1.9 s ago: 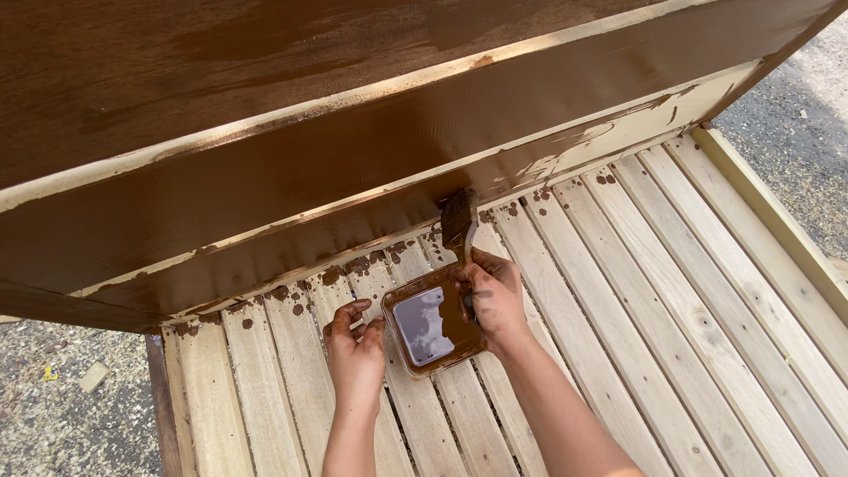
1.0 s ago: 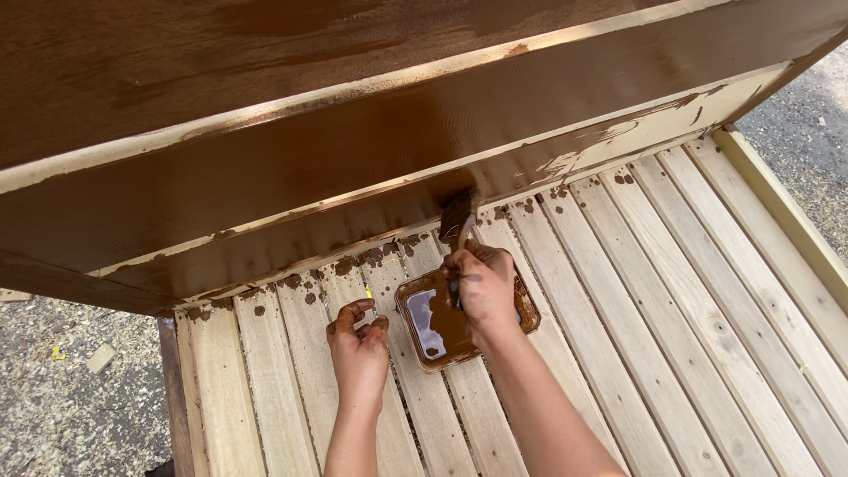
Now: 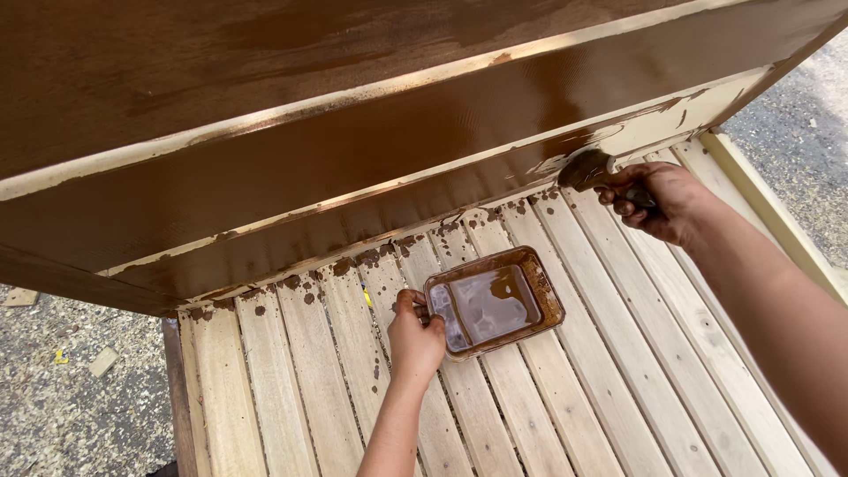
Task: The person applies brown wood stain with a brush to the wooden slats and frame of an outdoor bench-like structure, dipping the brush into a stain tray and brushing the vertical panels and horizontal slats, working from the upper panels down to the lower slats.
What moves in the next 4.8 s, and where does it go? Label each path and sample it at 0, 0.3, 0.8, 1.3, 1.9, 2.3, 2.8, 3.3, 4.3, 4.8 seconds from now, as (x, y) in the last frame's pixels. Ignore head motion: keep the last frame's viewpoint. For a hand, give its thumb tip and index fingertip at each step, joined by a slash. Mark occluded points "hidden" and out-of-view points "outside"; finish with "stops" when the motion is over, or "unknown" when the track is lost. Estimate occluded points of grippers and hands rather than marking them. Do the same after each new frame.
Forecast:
paintbrush with stained wooden handle: (615, 183) (683, 195) (644, 242) (740, 168) (776, 195) (660, 254) (645, 259) (647, 278) (716, 195) (731, 193)
rectangular plastic stain tray: (493, 302) (547, 296) (583, 269) (647, 260) stops
left hand: (434, 322)/(421, 302) (485, 307)/(478, 292) (525, 284)/(515, 266) (702, 215)/(673, 158) (741, 233)/(751, 145) (613, 250)/(605, 211) (580, 236)/(577, 216) (594, 235)/(590, 216) (569, 226)/(566, 213) (593, 238)/(591, 224)
right hand: (621, 170)/(612, 180) (692, 199)/(682, 198) (669, 248)/(662, 248) (735, 173)/(744, 148) (734, 202)/(727, 182) (636, 252)/(644, 249) (625, 250)/(641, 238) (626, 265)/(642, 257) (717, 167)/(715, 186) (726, 163)/(729, 183)

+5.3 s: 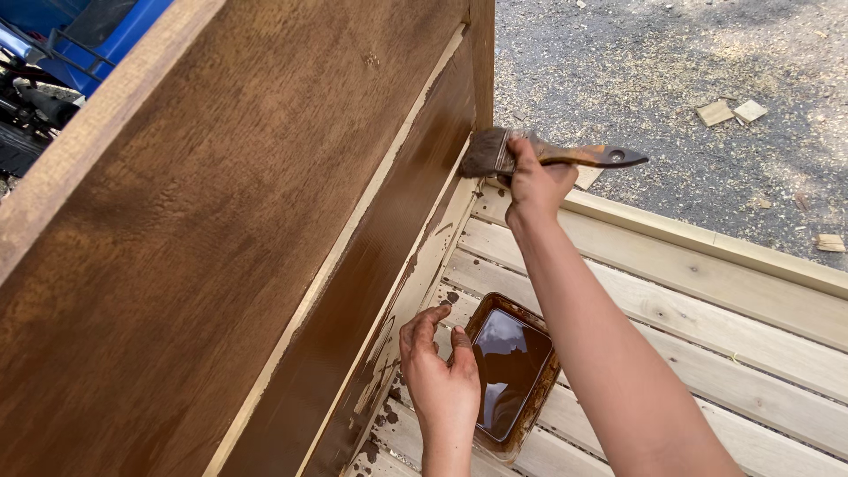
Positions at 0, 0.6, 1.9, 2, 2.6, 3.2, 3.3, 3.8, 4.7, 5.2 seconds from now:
paintbrush with stained wooden handle: (546, 155) (536, 183) (527, 195) (523, 199) (539, 172) (528, 201) (533, 198) (540, 181) (514, 268) (530, 331)
left hand: (455, 329)/(444, 313) (466, 318)/(454, 299) (451, 292)/(440, 277) (456, 296)/(445, 280) (456, 322)/(445, 306) (470, 310)/(453, 289) (476, 304)/(450, 270) (475, 306)/(460, 279) (401, 411)/(388, 389) (408, 380)/(395, 356)
right hand: (514, 139)/(543, 144) (504, 174)/(530, 178) (500, 188)/(530, 181) (498, 188)/(522, 182) (513, 164)/(524, 172) (501, 185)/(520, 182) (502, 188)/(511, 189) (513, 172)/(538, 181) (468, 276)/(472, 256) (504, 340)/(505, 310)

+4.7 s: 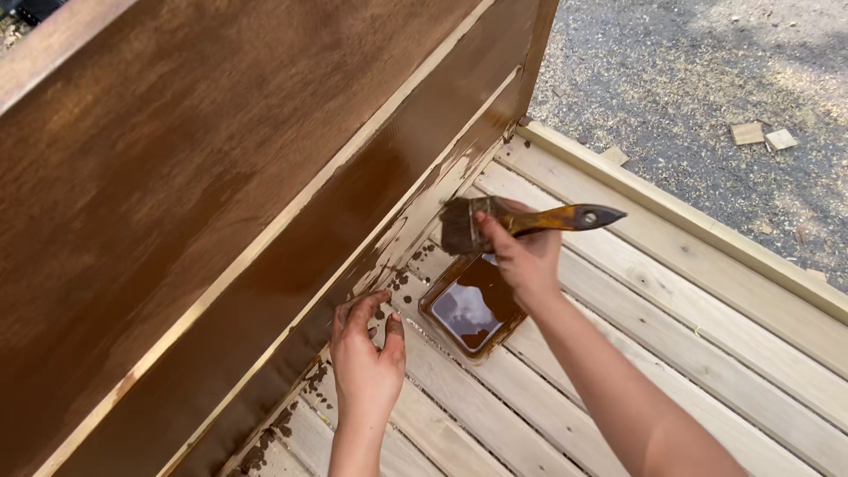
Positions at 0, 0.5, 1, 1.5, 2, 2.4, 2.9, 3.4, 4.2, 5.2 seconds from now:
paintbrush with stained wooden handle: (525, 221) (523, 283) (517, 215) (537, 172) (535, 167) (531, 170) (458, 256) (489, 214) (496, 221) (474, 253)
left hand: (394, 320)/(386, 299) (407, 293)/(400, 271) (393, 306)/(386, 288) (383, 307)/(377, 291) (402, 331)/(395, 313) (403, 326)/(397, 310) (364, 336)/(355, 320) (358, 338)/(351, 323) (341, 362)/(333, 344) (326, 364)/(320, 346)
right hand: (481, 218)/(488, 204) (497, 286)/(505, 261) (497, 196)/(514, 219) (519, 150)/(529, 162) (511, 144)/(517, 151) (503, 148)/(518, 154) (425, 242)/(463, 235) (460, 196)/(491, 202) (470, 199)/(495, 205) (452, 232)/(465, 235)

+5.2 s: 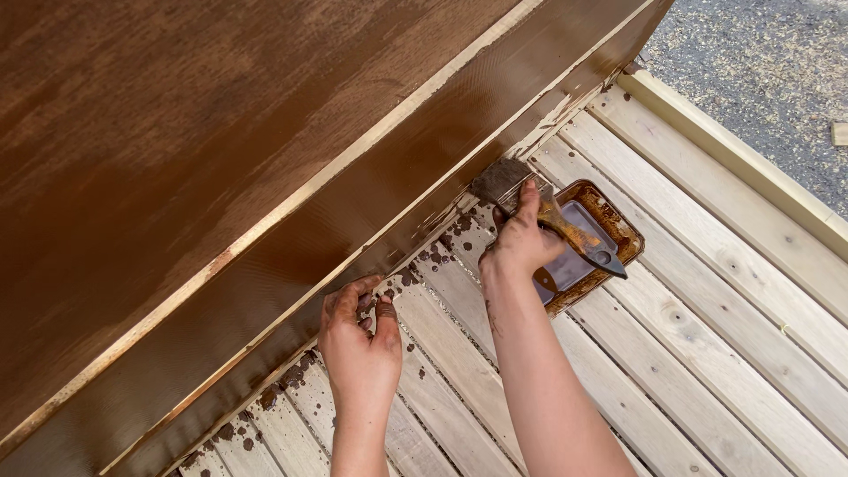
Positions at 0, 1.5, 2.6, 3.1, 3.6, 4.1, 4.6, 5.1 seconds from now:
paintbrush with stained wooden handle: (546, 215) (529, 229) (530, 229) (501, 251) (504, 253) (528, 216) (643, 236) (655, 247)
rectangular plastic stain tray: (567, 248) (589, 243) (641, 240) (654, 246) stops
left hand: (384, 302)/(379, 283) (373, 310)/(368, 294) (403, 297)/(399, 278) (415, 291)/(411, 274) (414, 287)/(410, 271) (434, 283)/(430, 266) (471, 266)/(468, 248) (494, 260)/(492, 244)
right hand: (528, 188)/(536, 195) (506, 197)/(534, 211) (503, 212)/(517, 217) (483, 220)/(496, 220) (480, 219)/(510, 217) (502, 201)/(515, 202) (610, 224)/(632, 213) (619, 236)/(641, 224)

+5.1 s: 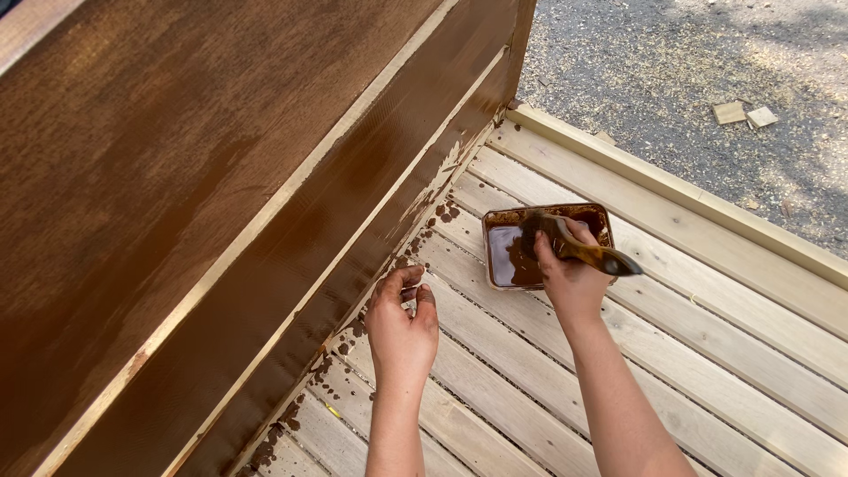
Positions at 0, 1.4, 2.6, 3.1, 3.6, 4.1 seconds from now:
paintbrush with stained wooden handle: (567, 244) (554, 134) (513, 178) (531, 161) (547, 143) (541, 148)
left hand: (423, 287)/(420, 273) (415, 298)/(412, 280) (415, 296)/(413, 280) (420, 292)/(418, 274) (457, 261)/(455, 244) (429, 274)/(428, 254)
right hand: (535, 240)/(552, 226) (523, 116)/(548, 135) (491, 165)/(493, 173) (508, 150)/(512, 158) (517, 139)/(545, 143) (514, 137)/(523, 145)

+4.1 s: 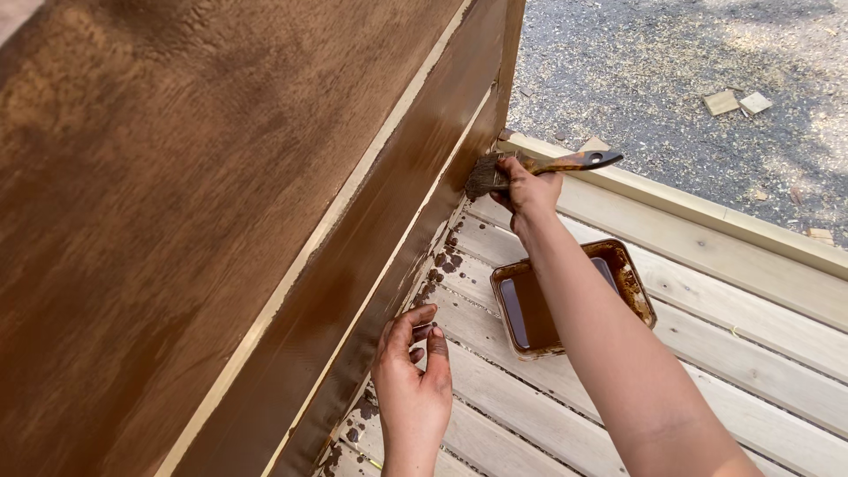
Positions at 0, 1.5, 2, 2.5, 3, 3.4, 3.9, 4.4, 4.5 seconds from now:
paintbrush with stained wooden handle: (535, 167) (512, 195) (505, 200) (506, 210) (496, 212) (491, 222) (480, 241) (493, 210) (488, 221)
left hand: (437, 333)/(432, 309) (403, 346)/(399, 324) (397, 352)/(395, 328) (379, 353)/(374, 333) (389, 349)/(386, 330) (384, 343)/(377, 322) (378, 332)/(372, 309) (384, 335)/(378, 313) (389, 332)/(380, 311)
right hand: (505, 159)/(515, 165) (486, 181)/(503, 195) (480, 187)/(487, 197) (468, 207)/(477, 210) (465, 212)/(480, 216) (457, 219)/(467, 220) (452, 222)/(457, 224) (460, 207)/(478, 210) (453, 220)/(469, 218)

